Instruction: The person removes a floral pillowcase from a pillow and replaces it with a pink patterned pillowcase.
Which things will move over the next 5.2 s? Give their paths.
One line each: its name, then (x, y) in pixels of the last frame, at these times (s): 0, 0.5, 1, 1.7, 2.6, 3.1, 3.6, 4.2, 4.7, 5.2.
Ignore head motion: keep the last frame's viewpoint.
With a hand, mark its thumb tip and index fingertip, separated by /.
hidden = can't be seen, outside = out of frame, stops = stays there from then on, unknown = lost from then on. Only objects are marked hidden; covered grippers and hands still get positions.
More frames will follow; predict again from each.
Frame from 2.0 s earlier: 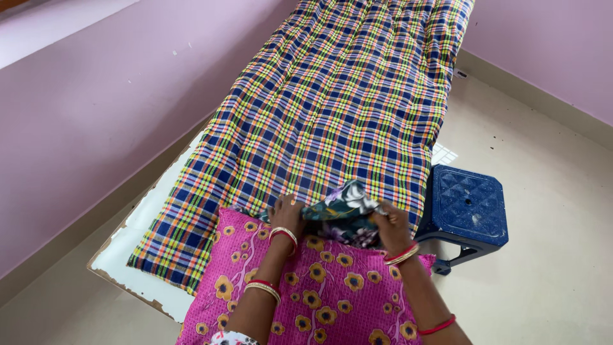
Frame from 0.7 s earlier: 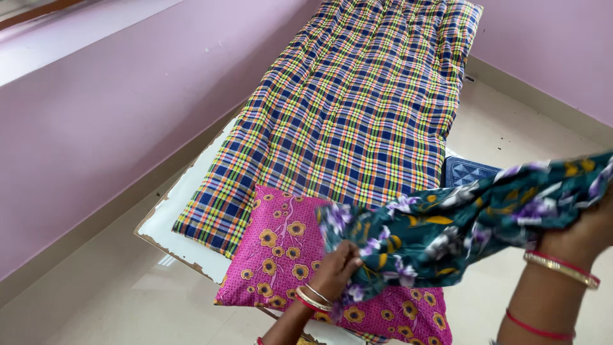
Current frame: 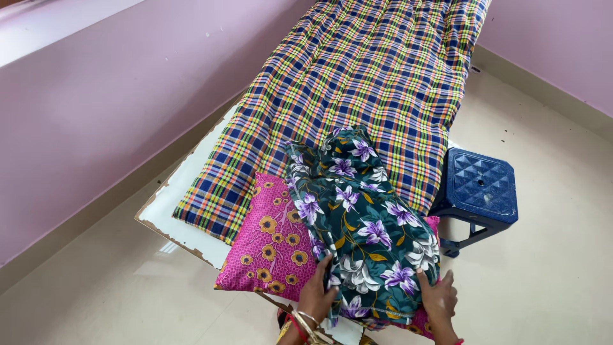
dark green floral pillowcase: (362, 228) (302, 162) (288, 213) (288, 196) (243, 176) (238, 177) (253, 184) (313, 232) (281, 222) (298, 180)
left hand: (336, 290)/(328, 256) (199, 169)/(196, 152) (305, 302)/(295, 273) (276, 261)/(276, 252) (253, 265)/(249, 253) (250, 222)/(246, 219) (240, 225)/(233, 216) (240, 187)/(242, 185) (216, 234)/(188, 225) (224, 167)/(224, 166)
right hand: (417, 271)/(442, 271) (402, 123)/(403, 107) (377, 228)/(382, 218) (389, 213)/(386, 204) (328, 176)/(323, 173) (328, 184)/(327, 180) (328, 207)/(327, 203) (335, 208)/(342, 192) (316, 285)/(307, 279) (383, 152)/(387, 151)

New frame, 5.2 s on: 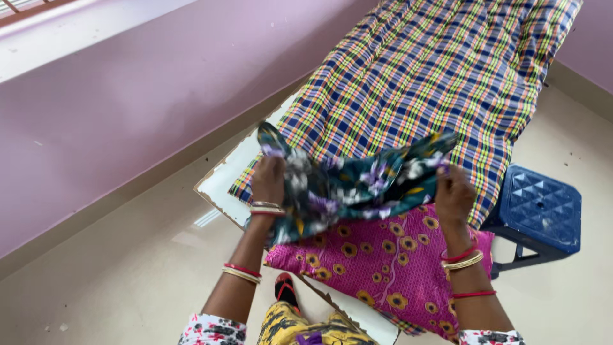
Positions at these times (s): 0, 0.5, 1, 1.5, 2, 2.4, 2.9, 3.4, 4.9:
dark green floral pillowcase: (350, 187) (292, 206) (287, 207) (284, 210) (277, 200) (274, 209) (269, 205) (275, 197) (261, 201)
pink pillow with yellow flowers: (383, 264) (383, 264) (383, 264) (395, 262) (402, 247) (452, 235) (432, 256) (412, 258) (400, 238)
left hand: (280, 164)/(280, 164) (253, 214)/(232, 203) (320, 251)/(324, 243) (316, 248)/(312, 244) (284, 223)/(283, 207) (314, 236)/(316, 234) (325, 234)/(326, 233) (343, 216)/(342, 215) (280, 254)/(279, 244)
right hand: (442, 171)/(445, 170) (406, 258)/(414, 250) (361, 220)/(363, 216) (370, 202)/(383, 193) (401, 209)/(415, 211) (519, 232)/(516, 231) (499, 250)/(490, 234) (429, 247)/(420, 236) (370, 259)/(362, 244)

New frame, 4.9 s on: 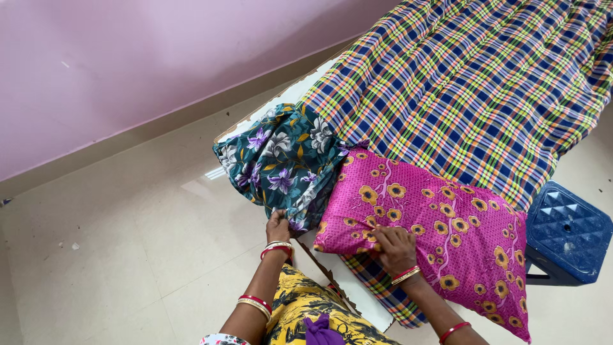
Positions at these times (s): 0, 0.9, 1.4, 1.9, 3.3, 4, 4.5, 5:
dark green floral pillowcase: (282, 163) (296, 165) (272, 174) (266, 178) (314, 167) (308, 187) (330, 129) (316, 135)
pink pillow with yellow flowers: (426, 235) (440, 226) (406, 240) (393, 242) (419, 256) (420, 262) (397, 229) (403, 221)
left hand: (288, 219)/(289, 210) (343, 231)/(335, 226) (347, 211)/(346, 207) (320, 173)/(306, 161) (338, 230)/(324, 221) (344, 273)/(344, 271) (347, 183)/(347, 183) (345, 171)/(329, 166)
right hand: (378, 247)/(374, 230) (401, 224)/(390, 201) (322, 263)/(323, 256) (354, 197)/(369, 174) (415, 189)/(427, 169) (411, 196)/(415, 185) (434, 166)/(440, 160) (400, 194)/(411, 188)

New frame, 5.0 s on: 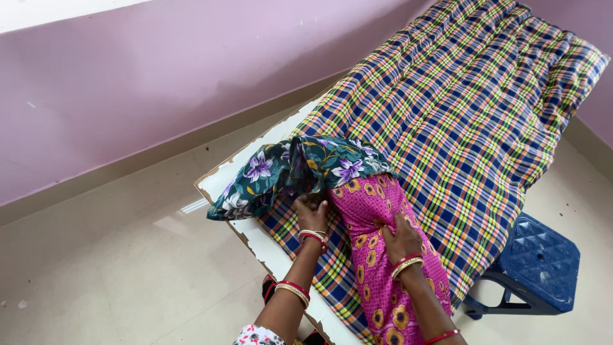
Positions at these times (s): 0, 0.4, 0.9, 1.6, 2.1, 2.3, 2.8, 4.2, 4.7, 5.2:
dark green floral pillowcase: (297, 171) (305, 169) (275, 188) (280, 190) (306, 206) (307, 208) (292, 157) (369, 176) (399, 149) (478, 97)
pink pillow with yellow flowers: (388, 251) (406, 256) (364, 265) (374, 298) (374, 298) (374, 298) (389, 251) (474, 63) (568, 96) hidden
left hand: (327, 205)/(311, 200) (352, 213)/(348, 212) (295, 271)/(291, 272) (292, 247)/(288, 246) (308, 287)/(301, 275) (303, 291)/(290, 278) (295, 198)/(305, 204) (287, 95)/(287, 103) outside (425, 1)/(416, 28)
right hand: (383, 226)/(392, 218) (422, 219)/(430, 227) (308, 278)/(316, 263) (354, 185)/(351, 177) (397, 236)/(393, 229) (389, 216)/(387, 208) (429, 180)/(415, 187) (518, 142)/(515, 142) outside outside

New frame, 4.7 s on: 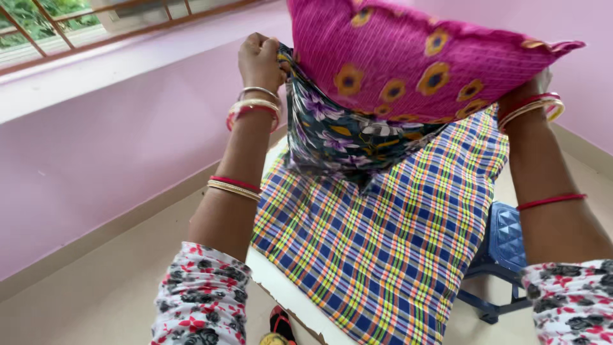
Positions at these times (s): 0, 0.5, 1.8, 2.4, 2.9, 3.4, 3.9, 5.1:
dark green floral pillowcase: (350, 142) (386, 86) (359, 258) (359, 258) (365, 250) (405, 232) (378, 250) (378, 250)
left hand: (260, 29)/(262, 37) (298, 23)/(298, 38) (371, 214)/(377, 193) (337, 204)/(336, 184) (373, 195)/(373, 190) (345, 234)/(343, 228) (390, 222)/(391, 197) (361, 181)/(354, 157)
right hand: (502, 54)/(496, 53) (559, 14)/(555, 15) (396, 209)/(412, 194) (400, 252)/(419, 239) (434, 257)/(453, 260) (440, 308)/(446, 307) (434, 228)/(460, 215) (406, 168)/(429, 153)

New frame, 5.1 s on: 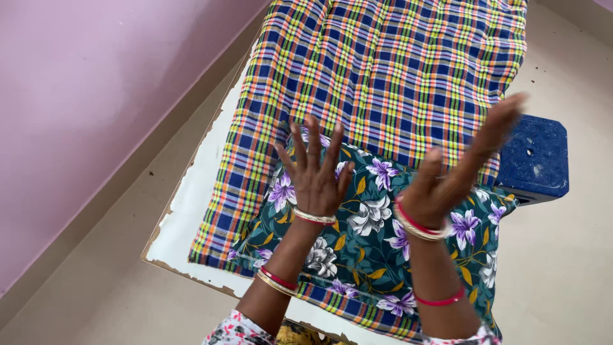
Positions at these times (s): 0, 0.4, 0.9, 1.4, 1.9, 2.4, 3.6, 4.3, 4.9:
left hand: (342, 167)/(328, 135) (327, 162)/(310, 135) (361, 167)/(348, 137) (399, 196)/(389, 165) (449, 219)/(445, 188) (460, 251)/(463, 221) (379, 273)/(384, 245) (326, 253)/(316, 226) (321, 222)/(312, 194)
right hand: (415, 160)/(450, 133) (387, 153)/(405, 127) (438, 161)/(461, 137) (468, 185)/(488, 167) (487, 198)/(501, 183) (472, 230)/(484, 211) (434, 297)/(449, 276) (385, 261)/(393, 237) (347, 217)/(362, 190)

